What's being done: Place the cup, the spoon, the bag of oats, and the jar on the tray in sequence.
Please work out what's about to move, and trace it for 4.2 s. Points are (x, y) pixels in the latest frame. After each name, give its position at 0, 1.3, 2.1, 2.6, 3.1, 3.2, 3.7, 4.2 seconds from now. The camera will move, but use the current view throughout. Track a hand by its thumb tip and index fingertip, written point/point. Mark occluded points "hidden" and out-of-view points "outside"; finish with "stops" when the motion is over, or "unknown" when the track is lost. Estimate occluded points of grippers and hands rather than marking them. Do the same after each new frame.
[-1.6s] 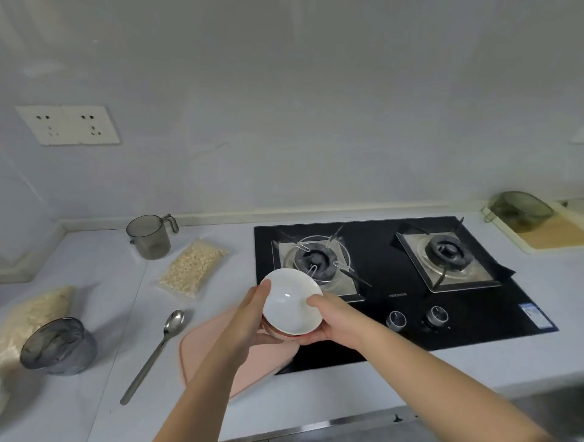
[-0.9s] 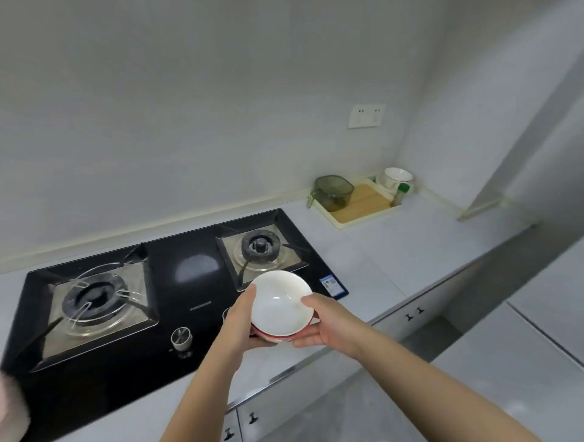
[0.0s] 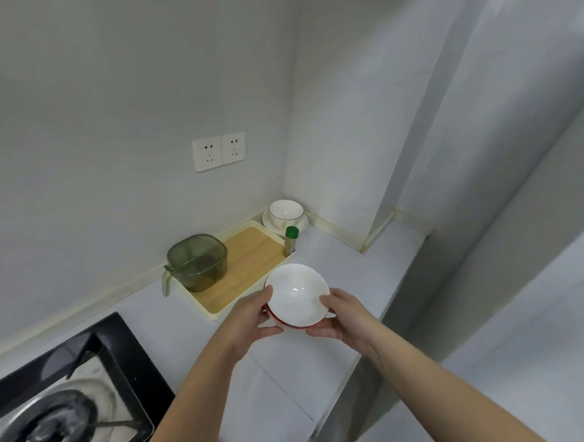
red and white bowl: (297, 296) (288, 207) (288, 209) (290, 206) (290, 206) (290, 206) hidden hidden
left hand: (272, 285)/(278, 288) (272, 206)/(275, 206) (273, 208)/(271, 209) (264, 213)/(263, 209) (195, 331)/(196, 322) (160, 401)/(160, 392) unknown
right hand: (319, 298)/(313, 295) (300, 208)/(301, 207) (298, 207)/(302, 208) (284, 204)/(284, 205) (226, 284)/(219, 285) (202, 331)/(192, 334) outside unknown

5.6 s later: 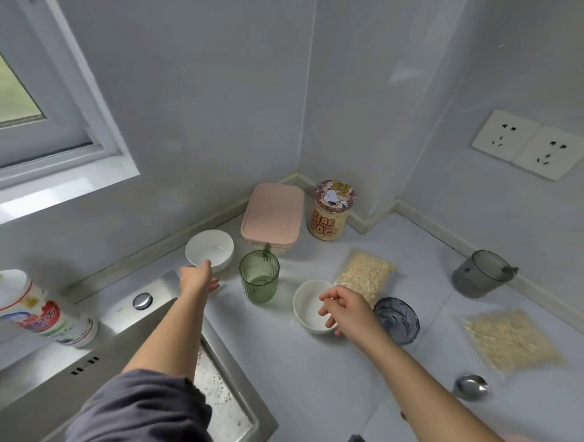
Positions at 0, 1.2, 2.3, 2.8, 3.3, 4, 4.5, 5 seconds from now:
white ceramic bowl: (210, 250) (296, 273) outside hidden hidden hidden hidden hidden
white ceramic bowl: (315, 306) (319, 313) outside hidden hidden hidden hidden hidden
left hand: (207, 261)/(202, 267) (267, 264)/(278, 273) outside unknown
right hand: (329, 302)/(320, 300) (343, 319)/(334, 302) outside unknown

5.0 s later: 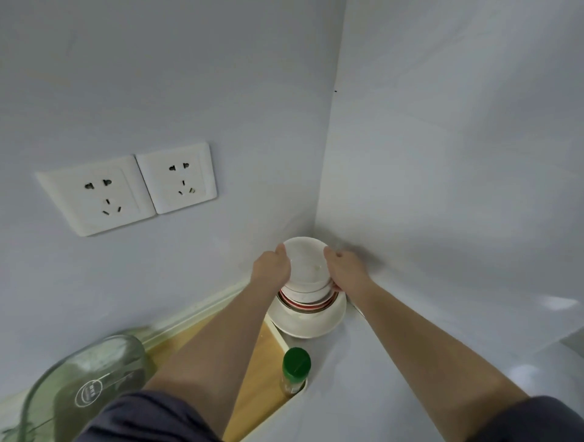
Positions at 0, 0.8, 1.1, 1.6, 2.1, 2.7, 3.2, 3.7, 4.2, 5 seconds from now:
left hand: (276, 245)/(276, 259) (277, 254)/(274, 261) (230, 314)/(243, 315) unknown
right hand: (327, 247)/(322, 267) (331, 253)/(334, 248) (297, 290)/(291, 279) unknown

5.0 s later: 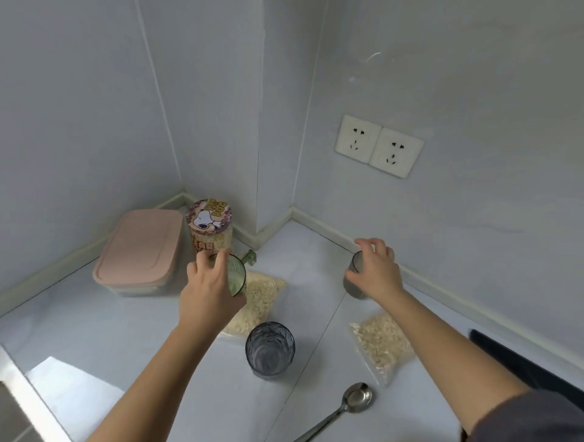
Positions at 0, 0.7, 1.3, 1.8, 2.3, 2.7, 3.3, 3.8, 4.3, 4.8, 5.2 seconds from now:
green ribbed cup: (230, 275) (302, 269) outside hidden hidden hidden outside outside outside outside outside
gray cup with handle: (358, 275) (371, 281) outside outside hidden hidden hidden outside outside outside outside
left hand: (242, 294)/(227, 251) (313, 284)/(304, 244) outside unknown
right hand: (349, 271)/(356, 241) (368, 286)/(370, 258) outside unknown

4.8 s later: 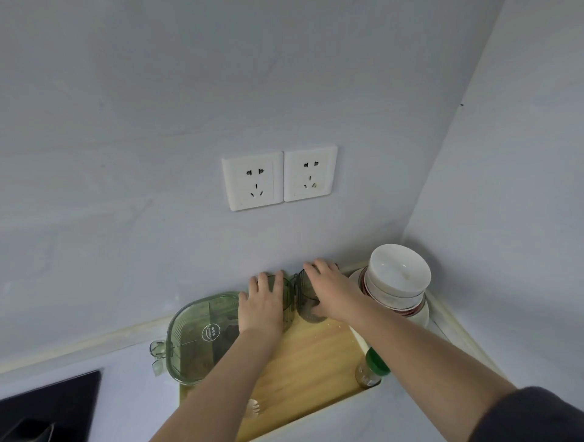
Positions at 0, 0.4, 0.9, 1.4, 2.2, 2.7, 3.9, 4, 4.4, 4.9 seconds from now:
green ribbed cup: (283, 294) (280, 299) (273, 302) stops
left hand: (278, 314)/(277, 266) (289, 324)/(270, 270) outside/(142, 414) unknown
right hand: (313, 309)/(307, 267) (311, 311)/(308, 262) (221, 421)/(229, 351) unknown

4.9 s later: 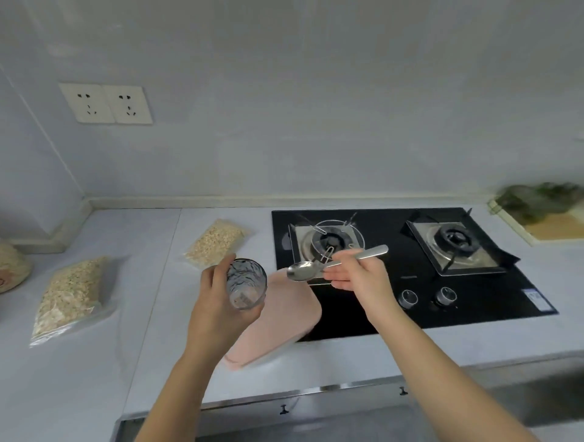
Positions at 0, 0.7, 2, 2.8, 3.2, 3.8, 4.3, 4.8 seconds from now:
dark textured glass tumbler: (245, 283) (510, 324) outside outside (580, 217) outside outside outside
metal spoon: (336, 262) outside outside outside outside outside outside outside
left hand: (265, 301)/(234, 255) (535, 353)/(509, 288) outside outside/(580, 194) outside/(566, 209) outside/(578, 206) outside outside/(578, 207)
right hand: (341, 256)/(331, 256) outside outside outside outside outside outside outside

